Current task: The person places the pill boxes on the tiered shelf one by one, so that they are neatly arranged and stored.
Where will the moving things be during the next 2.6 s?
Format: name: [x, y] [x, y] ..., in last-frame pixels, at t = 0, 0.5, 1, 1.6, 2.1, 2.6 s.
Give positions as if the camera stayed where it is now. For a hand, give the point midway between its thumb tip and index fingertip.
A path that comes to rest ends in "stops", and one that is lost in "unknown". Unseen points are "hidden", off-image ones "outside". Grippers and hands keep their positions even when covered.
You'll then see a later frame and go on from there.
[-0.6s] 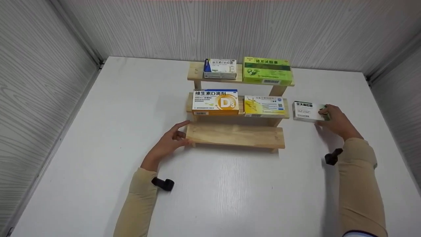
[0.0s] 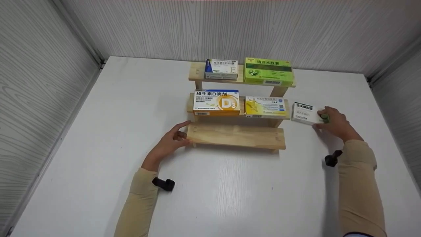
white and green pill box: [310, 115] [317, 118] [315, 129] [278, 143] [243, 143] [226, 136]
right hand: [311, 115] [318, 119] [320, 130] [282, 145] [249, 146] [229, 138]

